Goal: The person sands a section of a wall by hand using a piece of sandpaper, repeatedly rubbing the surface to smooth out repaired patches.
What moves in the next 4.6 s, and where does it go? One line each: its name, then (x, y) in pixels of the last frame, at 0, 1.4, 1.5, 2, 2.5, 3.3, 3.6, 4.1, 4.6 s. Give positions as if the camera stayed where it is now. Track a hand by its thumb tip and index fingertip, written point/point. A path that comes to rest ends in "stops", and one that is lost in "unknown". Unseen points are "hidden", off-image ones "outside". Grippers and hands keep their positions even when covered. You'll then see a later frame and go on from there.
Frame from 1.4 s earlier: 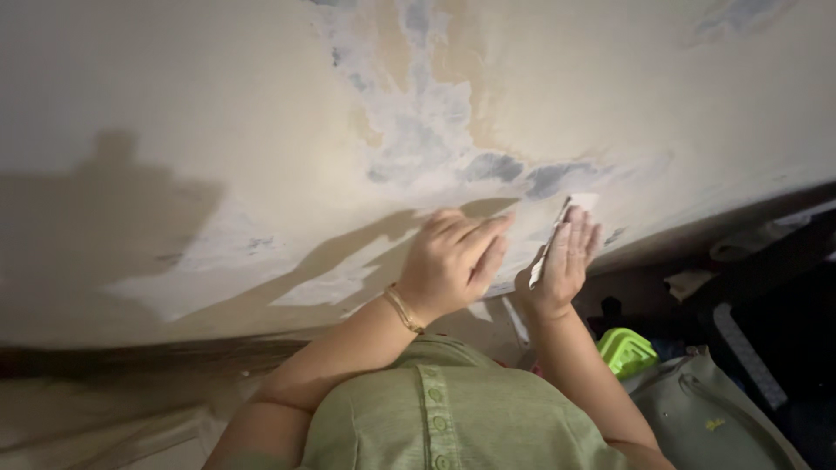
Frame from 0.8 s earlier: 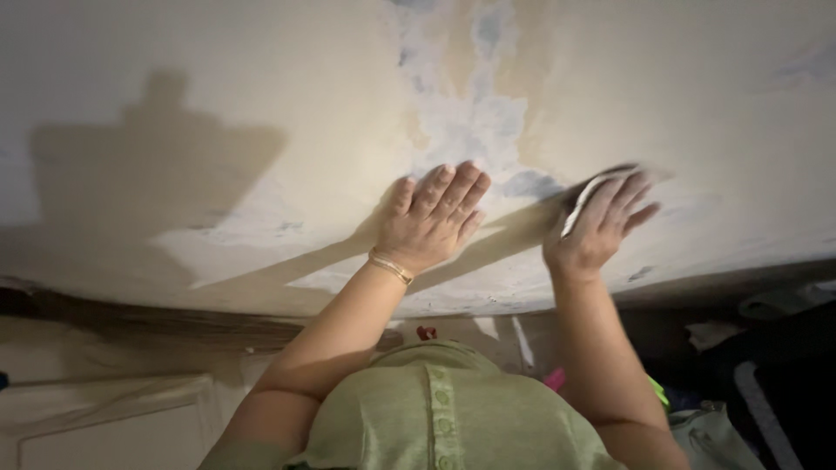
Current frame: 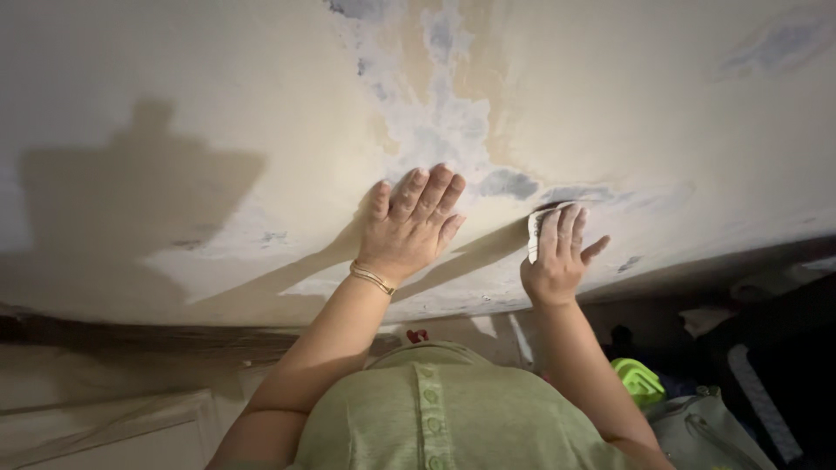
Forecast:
piece of sandpaper: (549, 228) (559, 229) (587, 205) (584, 201) (600, 174) (563, 224) (600, 190) stops
right hand: (547, 222)/(564, 198) (562, 225)/(581, 198) (573, 211)/(601, 184) (562, 213)/(589, 186) (563, 198)/(598, 171) (560, 220)/(578, 196) (573, 206)/(605, 175) (565, 209)/(592, 179) (574, 203)/(601, 169)

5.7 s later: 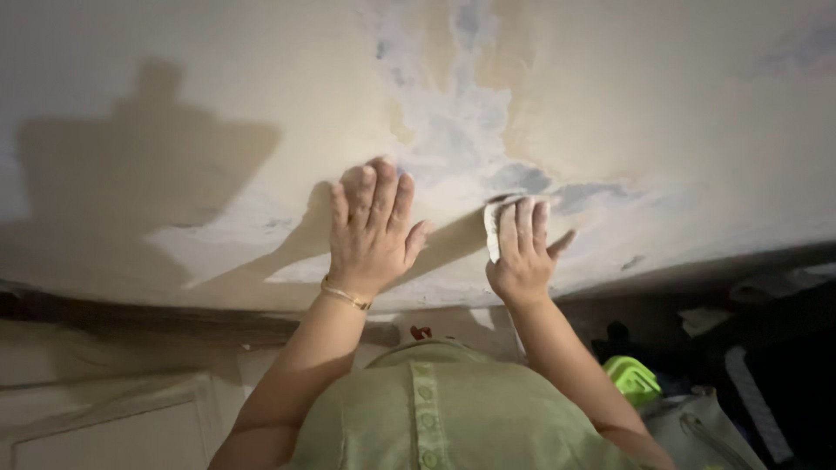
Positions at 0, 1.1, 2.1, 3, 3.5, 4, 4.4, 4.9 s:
piece of sandpaper: (509, 225) (553, 165) (548, 126) (548, 101) (568, 99) (602, 81) (579, 82) (575, 83)
left hand: (429, 222)/(406, 173) (411, 218)/(392, 173) (399, 218)/(381, 170) (393, 220)/(386, 172) stops
right hand: (513, 225)/(518, 192) (537, 173)/(565, 128) (538, 134)/(563, 84) (541, 109)/(576, 51) (554, 105)/(598, 51) (597, 93)/(640, 32) (575, 99)/(615, 44) (589, 93)/(613, 28)

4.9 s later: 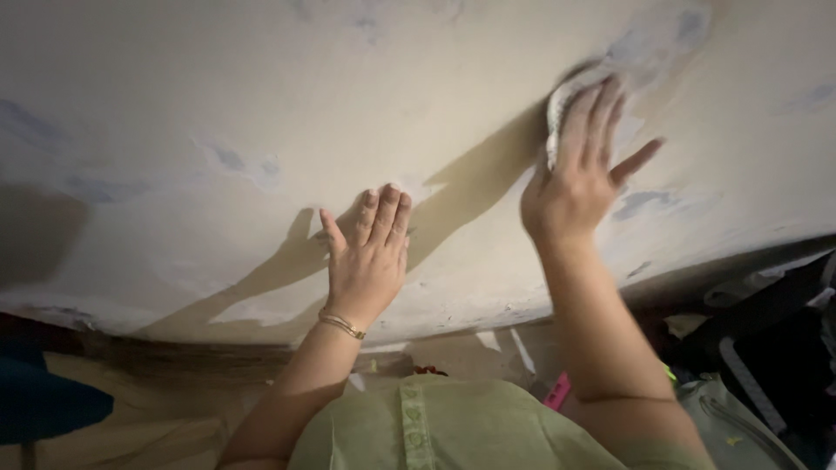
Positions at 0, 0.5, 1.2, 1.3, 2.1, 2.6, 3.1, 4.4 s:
piece of sandpaper: (577, 107) (555, 123) (503, 243) (485, 253) (376, 223) (381, 206) (387, 196) (345, 198)
left hand: (408, 240)/(407, 195) (406, 241)/(405, 195) (434, 281)/(434, 245) (444, 291)/(435, 248) (387, 246)/(374, 255) (384, 223)/(386, 203) (375, 211)/(383, 192) (346, 210)/(341, 192)
right hand: (590, 116)/(608, 60) (567, 129)/(584, 80) (516, 249)/(516, 244) (498, 254)/(496, 247) (467, 278)/(446, 280) (591, 167)/(613, 139) (551, 101)/(605, 26) unknown

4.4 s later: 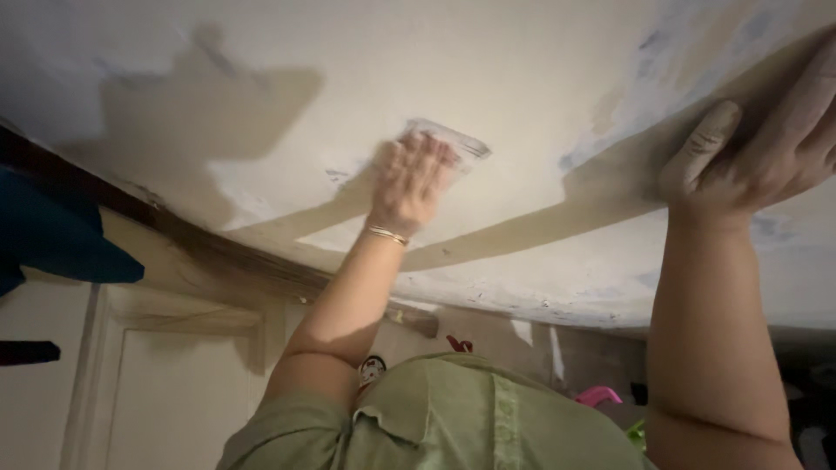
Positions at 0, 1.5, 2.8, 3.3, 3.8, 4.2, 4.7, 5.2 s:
piece of sandpaper: (444, 148) (368, 106) (506, 175) (502, 165) (498, 163) (494, 154) (502, 153) (500, 146)
left hand: (437, 161)/(445, 140) (381, 141)/(382, 106) (505, 175)/(521, 168) (487, 180)/(510, 162) (473, 171)/(491, 154) (484, 172)/(498, 156) (484, 167)/(497, 151) (481, 168)/(491, 148)

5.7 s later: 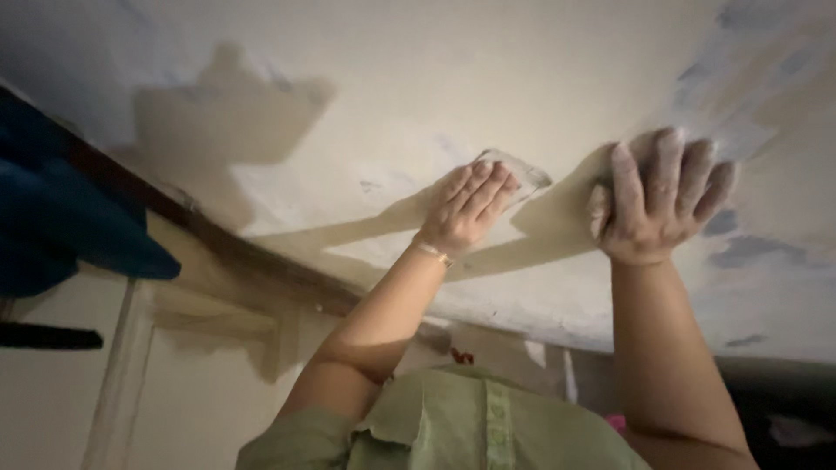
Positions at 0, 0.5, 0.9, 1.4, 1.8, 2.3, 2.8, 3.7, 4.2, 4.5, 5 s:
piece of sandpaper: (508, 178) (508, 185) (519, 184) (512, 191) (481, 148) (487, 159) (498, 166) (464, 117) (488, 151) (479, 185) (480, 174)
left hand: (495, 193)/(508, 180) (490, 191)/(514, 183) (509, 189)/(533, 178) (495, 195)/(520, 185) (467, 164)/(487, 144) (466, 166)/(484, 140) (483, 179)/(499, 162) (442, 142)/(463, 123) (472, 175)/(485, 149) (478, 196)/(485, 177) (480, 184)/(487, 165)

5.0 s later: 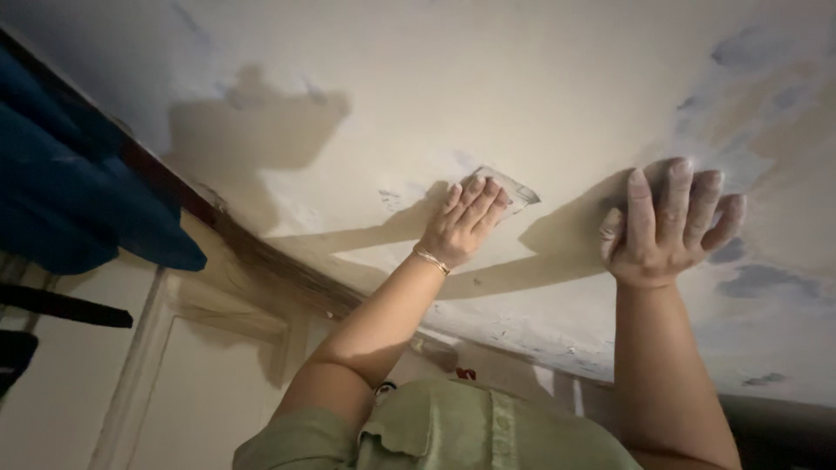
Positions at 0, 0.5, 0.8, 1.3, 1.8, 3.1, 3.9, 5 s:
piece of sandpaper: (500, 195) (507, 189) (501, 179) (505, 170) (507, 181) (522, 147) (501, 204) (497, 239)
left hand: (500, 204)/(507, 186) (494, 196)/(515, 177) (492, 198)/(506, 176) (494, 190)/(508, 166) (499, 195)/(514, 176) (502, 174)/(517, 150) (499, 211)/(512, 195) (489, 256)/(503, 237)

